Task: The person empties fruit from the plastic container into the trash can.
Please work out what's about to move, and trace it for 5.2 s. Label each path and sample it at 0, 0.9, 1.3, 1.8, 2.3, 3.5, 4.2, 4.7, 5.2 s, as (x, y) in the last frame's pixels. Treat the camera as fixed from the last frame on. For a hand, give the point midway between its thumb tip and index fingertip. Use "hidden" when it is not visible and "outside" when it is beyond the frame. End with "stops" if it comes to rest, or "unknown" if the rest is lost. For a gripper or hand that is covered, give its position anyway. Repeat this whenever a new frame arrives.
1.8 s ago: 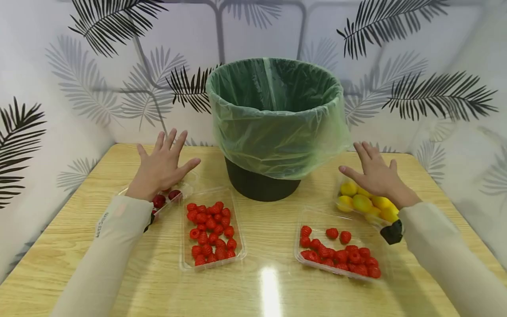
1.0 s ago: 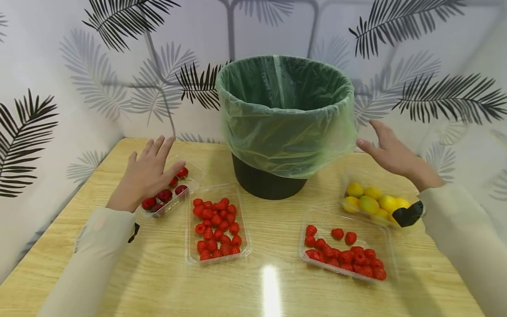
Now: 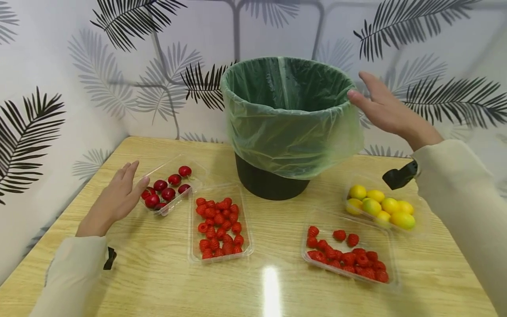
clear plastic cherry container: (169, 186) (169, 186) (172, 184) (173, 181) (171, 182) (165, 180) (169, 181) (167, 168) (170, 142)
left hand: (154, 167) (151, 172) (157, 175) (157, 178) (158, 185) (158, 189) (158, 179) (153, 163) (157, 140)
right hand: (348, 87) (326, 84) unknown

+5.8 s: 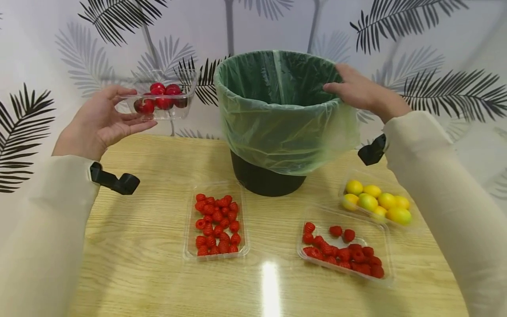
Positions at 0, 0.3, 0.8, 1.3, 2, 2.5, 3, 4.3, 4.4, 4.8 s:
clear plastic cherry container: (160, 95) (162, 76) (185, 55) (205, 44) (227, 42) (240, 47) (246, 48) stops
left hand: (146, 93) (147, 74) (165, 50) (186, 44) (211, 44) (224, 43) (230, 42) (231, 55) (232, 55) (234, 47)

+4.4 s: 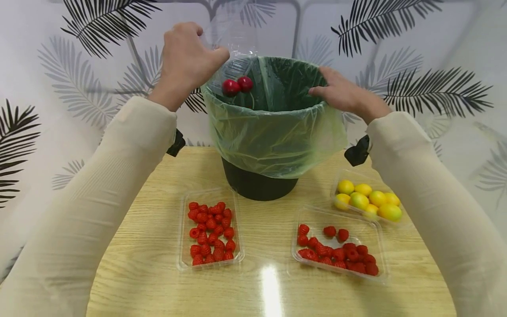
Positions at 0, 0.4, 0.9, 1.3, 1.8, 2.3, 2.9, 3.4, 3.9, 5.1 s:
clear plastic cherry container: (231, 55) (232, 54) (217, 47) (187, 41) (159, 55) (141, 76) (127, 119) (131, 156) (144, 188) (145, 208)
left hand: (215, 61) (218, 54) (200, 40) (174, 36) (140, 56) (120, 79) (116, 122) (116, 158) (129, 183) (129, 206)

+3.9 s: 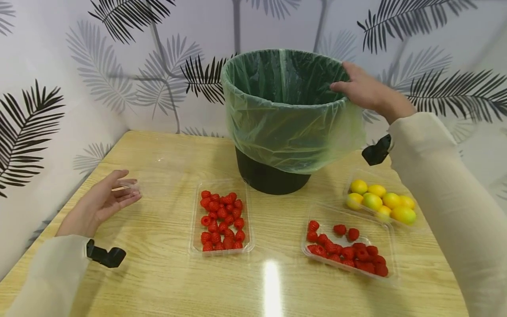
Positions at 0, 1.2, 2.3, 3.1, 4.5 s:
clear plastic cherry container: (158, 176) (158, 196) stops
left hand: (144, 170) (143, 193) (170, 173) (198, 202) (211, 208)

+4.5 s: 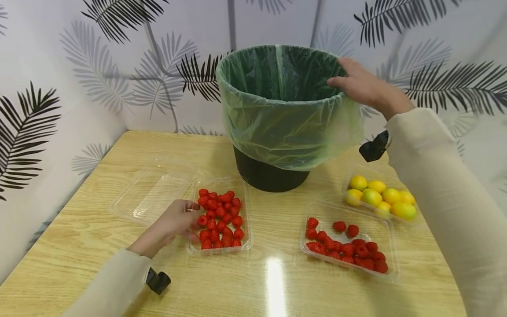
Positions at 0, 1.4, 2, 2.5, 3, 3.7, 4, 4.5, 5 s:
clear plastic raspberry container: (220, 216) (214, 214) (210, 198) (194, 161) (183, 129) (175, 82) (167, 71) (177, 46) (202, 32)
left hand: (209, 207) (204, 207) (196, 192) (180, 154) (168, 124) (162, 80) (152, 69) (161, 41) (186, 21)

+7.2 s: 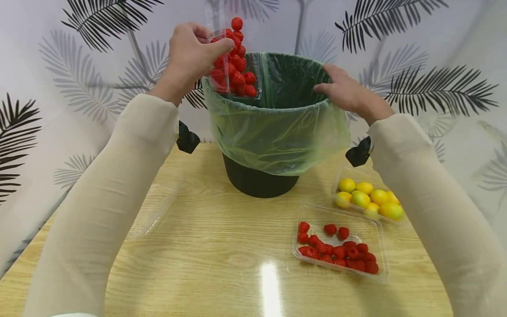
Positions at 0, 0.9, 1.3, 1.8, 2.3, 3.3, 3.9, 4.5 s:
clear plastic raspberry container: (233, 51) (239, 47) (243, 46) (247, 45) (245, 43) (232, 34) (186, 39) (152, 57)
left hand: (225, 51) (230, 44) (235, 42) (237, 43) (240, 41) (220, 32) (176, 35) (145, 52)

